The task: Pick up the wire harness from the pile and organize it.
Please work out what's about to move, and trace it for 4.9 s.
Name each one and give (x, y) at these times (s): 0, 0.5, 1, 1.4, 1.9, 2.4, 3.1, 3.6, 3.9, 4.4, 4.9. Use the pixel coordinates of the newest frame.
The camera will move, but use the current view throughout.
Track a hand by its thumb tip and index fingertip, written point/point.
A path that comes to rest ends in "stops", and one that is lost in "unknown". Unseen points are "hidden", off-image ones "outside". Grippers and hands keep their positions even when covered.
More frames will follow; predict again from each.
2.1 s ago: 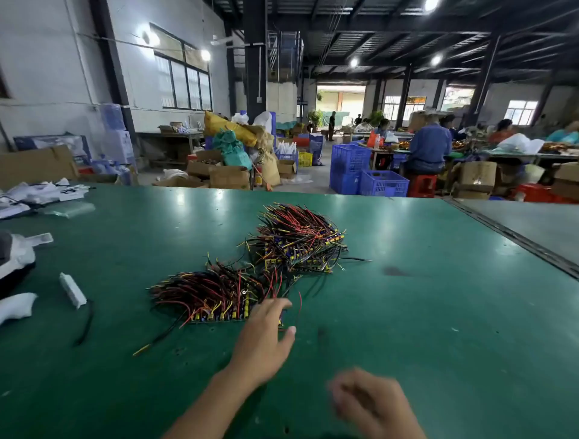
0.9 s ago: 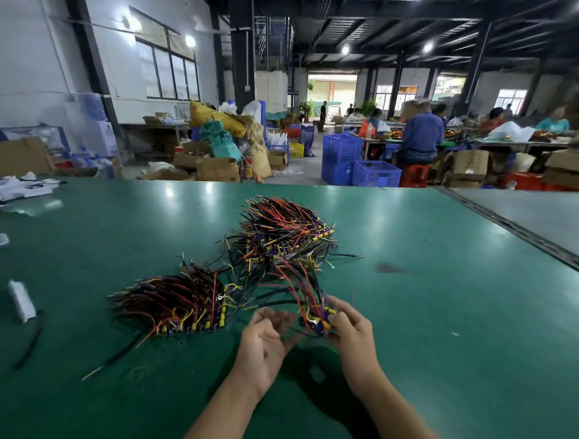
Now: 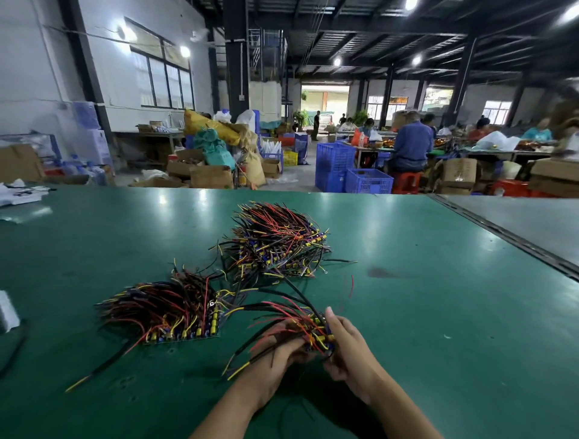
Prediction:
wire harness with small circuit boards: (317, 333) (315, 328) (317, 339) (308, 340) (317, 341) (316, 342) (330, 320) (332, 325) (339, 326) (319, 342) (306, 332)
wire harness with small circuit boards: (308, 333) (308, 328) (305, 338) (294, 340) (303, 338) (297, 339) (279, 314) (261, 313) (271, 318) hidden hidden
left hand: (301, 338)/(314, 333) (304, 323)/(314, 327) (309, 335)/(312, 339) (306, 318)/(317, 331) (318, 316)/(321, 337) (308, 322)/(323, 336) (275, 299)/(280, 326) (264, 308)/(254, 340) (275, 317)/(251, 340) (296, 336)/(300, 333) (303, 326)/(298, 334)
right hand: (324, 309)/(321, 329) (318, 319)/(304, 329) (316, 330)/(314, 341) (308, 320)/(310, 348) (312, 337)/(310, 345) (314, 324)/(307, 342) (328, 312)/(320, 346) (333, 314)/(302, 322) (336, 310)/(314, 333) (307, 337)/(310, 355) (319, 330)/(325, 302)

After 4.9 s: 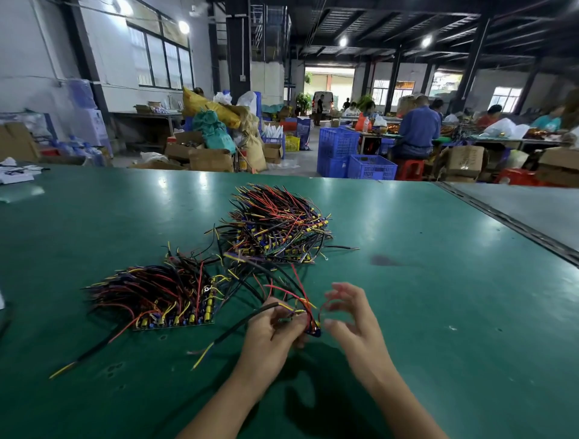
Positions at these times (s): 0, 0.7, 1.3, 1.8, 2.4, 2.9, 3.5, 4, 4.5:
wire harness with small circuit boards: (306, 322) (297, 315) (305, 313) (313, 327) (312, 331) (315, 326) (354, 298) (376, 288) (377, 284)
left hand: (303, 316)/(298, 323) (285, 303)/(286, 307) (300, 312)/(301, 309) (310, 333)/(310, 324) (303, 337)/(304, 329) (295, 325)/(298, 323) (316, 329)/(312, 342) (336, 351)/(330, 326) (327, 336)/(316, 313)
right hand: (320, 320)/(327, 291) (317, 326)/(323, 328) (305, 323)/(307, 315) (314, 325)/(309, 322) (315, 337)/(307, 333) (312, 330)/(308, 326) (356, 296)/(348, 294) (377, 287)/(375, 285) (383, 282)/(382, 278)

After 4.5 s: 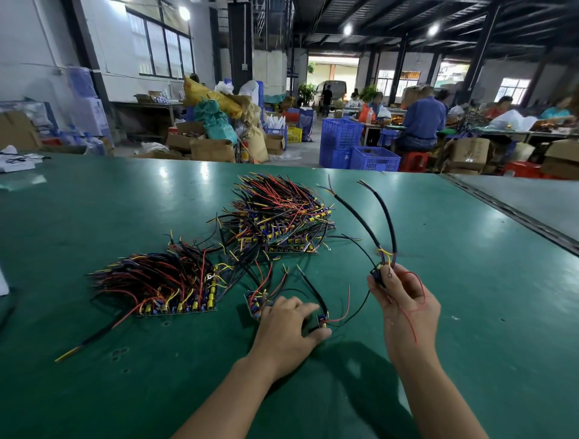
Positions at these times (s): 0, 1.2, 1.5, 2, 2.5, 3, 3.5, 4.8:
wire harness with small circuit boards: (380, 273) (318, 305) (315, 310) (314, 316) (316, 312) (324, 305) (353, 293) (375, 309)
left hand: (329, 324)/(318, 302) (322, 309)/(319, 304) (320, 313)/(319, 310) (319, 323)/(313, 313) (305, 315)/(305, 307) (317, 318)/(317, 312) (295, 295)/(308, 298) (327, 309)/(303, 301)
right hand: (386, 271)/(385, 267) (322, 301)/(319, 299) (321, 317)/(318, 311) (319, 317)/(315, 316) (324, 309)/(317, 305) (330, 298)/(327, 295) (350, 287)/(342, 274) (368, 298)/(366, 305)

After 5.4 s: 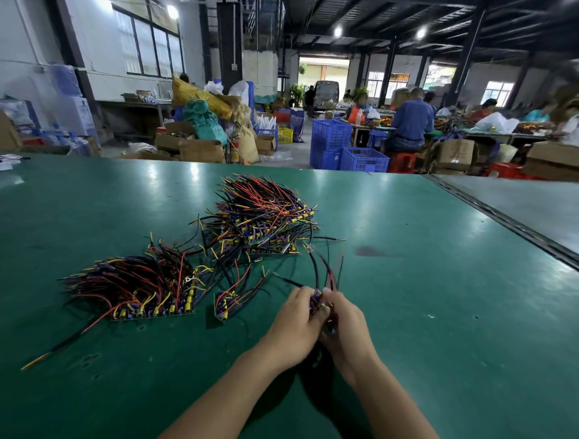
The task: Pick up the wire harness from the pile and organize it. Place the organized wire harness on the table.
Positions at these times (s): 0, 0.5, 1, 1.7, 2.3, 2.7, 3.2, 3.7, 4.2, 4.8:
wire harness with small circuit boards: (324, 306) (339, 314) (324, 340) (350, 309) (373, 280) (382, 293) (377, 289) stops
wire harness with small circuit boards: (228, 301) (228, 301) (228, 301) (228, 301) (238, 292) (228, 301) (267, 284) (301, 287) stops
left hand: (326, 301)/(322, 295) (324, 305)/(318, 291) (341, 350)/(340, 298) (299, 240)/(312, 250) (236, 304)/(245, 275) (233, 315)/(227, 275) (292, 300)/(266, 277) (276, 292)/(276, 272) (295, 296)/(301, 287) (297, 300)/(295, 287)
right hand: (317, 294)/(309, 297) (327, 299)/(325, 288) (300, 343)/(296, 344) (335, 295)/(327, 290) (362, 281)/(386, 276) (327, 278)/(343, 254) (279, 296)/(269, 298) (310, 284)/(300, 286) (310, 283)/(301, 285) (304, 294)/(308, 289)

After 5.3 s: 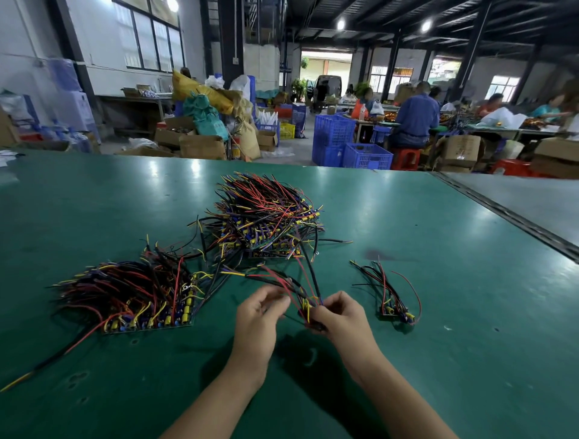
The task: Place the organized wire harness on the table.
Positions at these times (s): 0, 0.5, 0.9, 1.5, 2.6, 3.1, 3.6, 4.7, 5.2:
wire harness with small circuit boards: (308, 310) (310, 313) (320, 310) (324, 306) (316, 319) (314, 324) (308, 323) (287, 301) (297, 315)
single circuit board with wires: hidden hidden hidden hidden hidden hidden hidden (324, 296) (312, 310)
left hand: (291, 299)/(295, 292) (312, 313)/(295, 296) (308, 322)/(315, 311) (295, 315)/(311, 312) (314, 329)/(315, 319) (295, 321)/(305, 315) (297, 320)/(308, 320) (287, 296)/(293, 289) (299, 306)/(304, 305)
right hand: (308, 313)/(321, 312) (304, 310)/(311, 327) (316, 293)/(312, 314) (319, 295)/(315, 286) (313, 320)/(319, 314) (314, 327)/(313, 322) (311, 323)/(313, 318) (326, 290)/(316, 294) (312, 314)/(308, 303)

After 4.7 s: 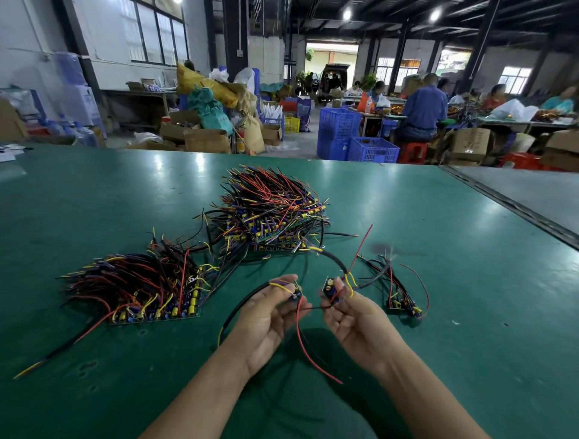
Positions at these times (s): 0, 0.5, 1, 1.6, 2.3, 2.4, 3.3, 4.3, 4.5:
wire harness with small circuit boards: (294, 293) (304, 308) (310, 313) (310, 317) (298, 317) (298, 316) (300, 322) (274, 304) (272, 304)
single circuit board with wires: (331, 289) (319, 303) (320, 307) (322, 311) (325, 308) (328, 302) (336, 291) (360, 305) (347, 324)
left hand: (293, 289)/(299, 282) (306, 299)/(311, 298) (320, 313)/(317, 314) (317, 326)/(314, 318) (309, 316)/(310, 311) (309, 315)/(310, 311) (322, 315)/(318, 312) (280, 276)/(284, 307) (277, 273)/(283, 306)
right hand: (333, 283)/(323, 287) (319, 306)/(314, 296) (318, 300)/(314, 302) (319, 309)/(318, 315) (324, 302)/(322, 307) (328, 297)/(326, 300) (333, 290)/(326, 280) (340, 337)/(320, 300) (329, 347)/(323, 321)

